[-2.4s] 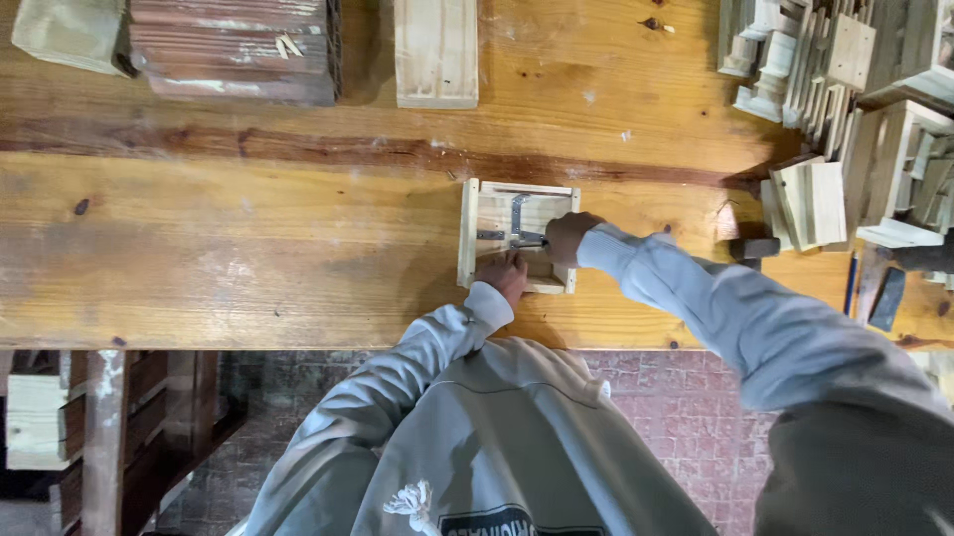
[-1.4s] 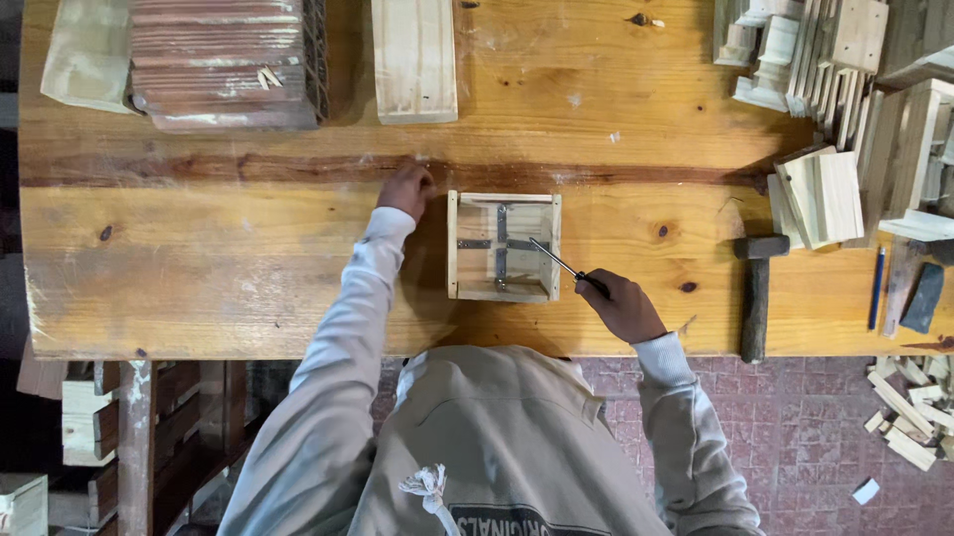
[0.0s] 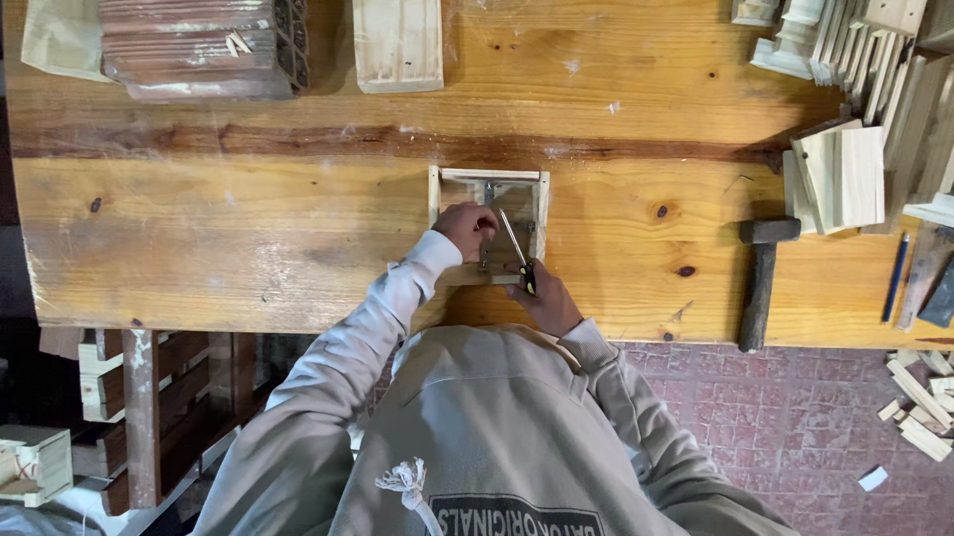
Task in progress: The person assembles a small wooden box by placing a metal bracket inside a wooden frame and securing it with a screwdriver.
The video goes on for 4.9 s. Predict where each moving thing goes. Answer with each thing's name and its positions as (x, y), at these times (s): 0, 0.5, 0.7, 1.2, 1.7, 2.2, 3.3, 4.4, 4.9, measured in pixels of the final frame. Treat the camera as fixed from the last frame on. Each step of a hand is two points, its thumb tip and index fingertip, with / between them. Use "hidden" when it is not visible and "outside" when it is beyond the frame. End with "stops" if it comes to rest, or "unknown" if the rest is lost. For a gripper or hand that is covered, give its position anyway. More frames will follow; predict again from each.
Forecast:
black and yellow screwdriver: (523, 262) (523, 261) (524, 261) (526, 259) (555, 249) (532, 237) hidden hidden hidden
left hand: (495, 226)/(494, 226) (487, 246)/(486, 250) (488, 243)/(489, 246) (487, 251)/(482, 257) (484, 248)/(479, 254) (489, 249)/(495, 240) (497, 240)/(498, 239) (500, 257)/(497, 238) (500, 255)/(500, 250)
right hand: (500, 288)/(520, 283) (507, 286)/(523, 283) (504, 283)/(518, 278) (506, 285)/(520, 285) (559, 268)/(566, 265) (542, 259)/(535, 252) (509, 245)/(511, 247) (491, 257)/(489, 243) (488, 260)/(494, 250)

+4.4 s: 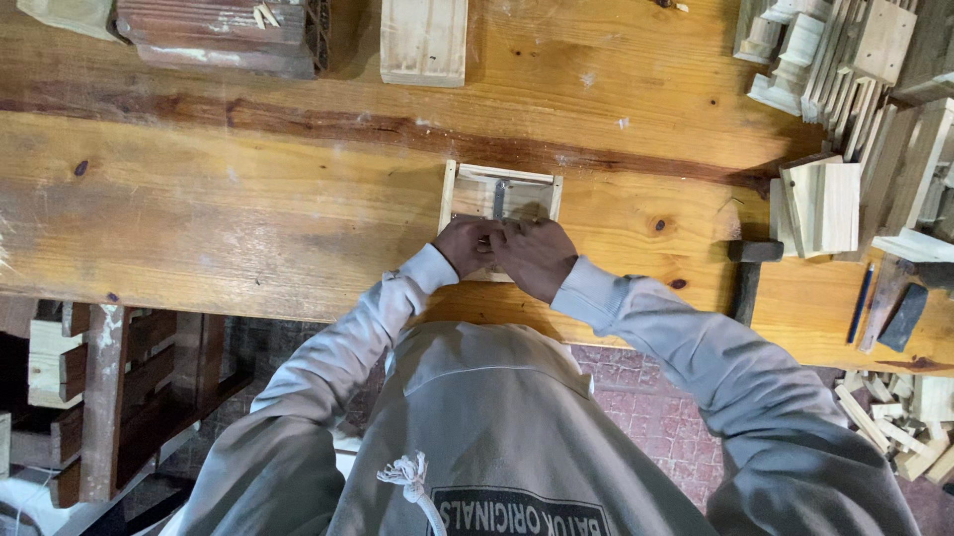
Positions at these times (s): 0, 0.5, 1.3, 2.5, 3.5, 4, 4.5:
left hand: (509, 254)/(507, 236) (506, 254)/(506, 249) (497, 254)/(485, 246) (502, 256)/(493, 251) (498, 248)/(475, 258) (498, 252)/(492, 243) (509, 261)/(498, 245)
right hand: (504, 252)/(503, 239) (500, 255)/(507, 246) (498, 258)/(499, 239) (501, 256)/(505, 248) (508, 250)/(508, 260) (498, 256)/(509, 251) (499, 253)/(516, 259)

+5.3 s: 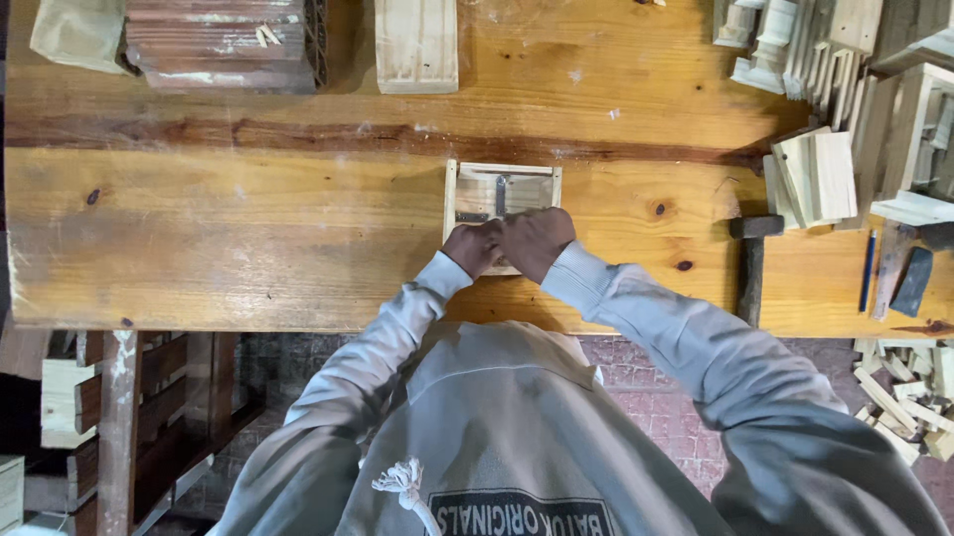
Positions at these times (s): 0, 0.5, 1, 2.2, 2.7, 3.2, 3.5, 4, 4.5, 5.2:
black and yellow screwdriver: hidden hidden hidden hidden (653, 255) (650, 254) (598, 211) (603, 179) (619, 189) (619, 189)
left hand: (501, 239)/(493, 243) (501, 241)/(499, 229) (491, 248)/(485, 247) (492, 269)/(501, 256) (492, 273)/(494, 257) (493, 278)/(493, 248) (468, 279)/(425, 211) (481, 278)/(442, 215) (484, 277)/(441, 203) (463, 239)/(445, 203)
right hand: (517, 238)/(522, 249) (499, 244)/(505, 223) (486, 243)/(504, 246) (561, 262)/(566, 240) (537, 278)/(538, 266) (539, 278)/(539, 258) (546, 277)/(554, 232) (580, 212)/(587, 184) (552, 212)/(556, 191) (555, 214)/(561, 191)

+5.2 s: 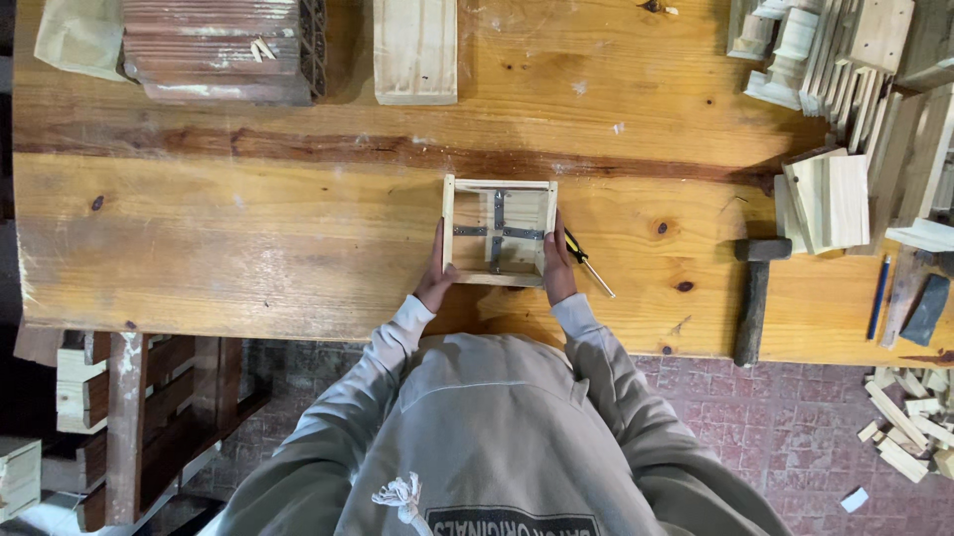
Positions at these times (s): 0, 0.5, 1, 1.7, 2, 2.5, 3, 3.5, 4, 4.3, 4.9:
small wooden box with metal brackets: (499, 231) (502, 227) (507, 220) (517, 205) (534, 191) (529, 183) (517, 208) (488, 222) (531, 215) (542, 222) (532, 224)
left hand: (459, 256)/(443, 218) (441, 232)/(441, 207) (441, 227)/(448, 199) (450, 216)/(440, 177) (450, 223)/(439, 170) (452, 195)/(447, 155) (437, 198)/(452, 178) (437, 206)/(446, 183) (468, 224)/(458, 196) (501, 255)/(486, 208) (496, 258)/(492, 219)
right hand: (553, 234)/(561, 209) (567, 228)/(561, 204) (577, 218)/(571, 197) (588, 208)/(597, 176) (624, 207)/(638, 157) (611, 191)/(616, 154) (589, 215)/(590, 188) (549, 230)/(556, 194) (592, 227)/(587, 211) (585, 221)/(576, 205) (580, 229)/(569, 214)

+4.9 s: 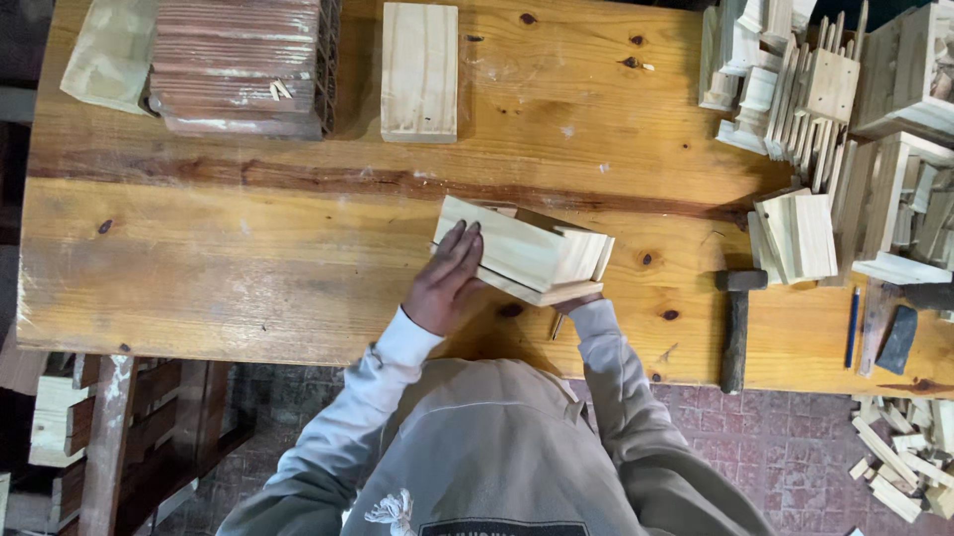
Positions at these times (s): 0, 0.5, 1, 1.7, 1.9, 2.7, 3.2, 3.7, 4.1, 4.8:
small wooden box with metal brackets: (523, 250) (527, 235) (513, 251) (499, 236) (504, 237) (494, 250) (506, 227) (513, 204) (516, 186) (516, 188)
black and yellow screwdriver: (558, 322) (558, 322) (558, 322) (558, 322) (558, 322) (558, 322) (558, 322) (558, 322) (558, 322) (683, 309)
left hand: (490, 277)/(487, 240) (460, 255)/(455, 228) (457, 246)/(445, 272) (422, 227)/(439, 219) (440, 234)/(442, 215) (447, 261)/(438, 239) (459, 233)/(450, 210) (464, 204)/(455, 191) (470, 182)/(463, 171) (492, 298)/(496, 296)
right hand: (568, 258)/(557, 244) (572, 264)/(580, 270) (571, 258)/(581, 273) (552, 266)/(559, 226) (548, 275)/(556, 230) (539, 252)/(544, 232) (556, 224)/(559, 212) (568, 207)/(569, 191) (575, 185)/(570, 170) (615, 280)/(634, 261)

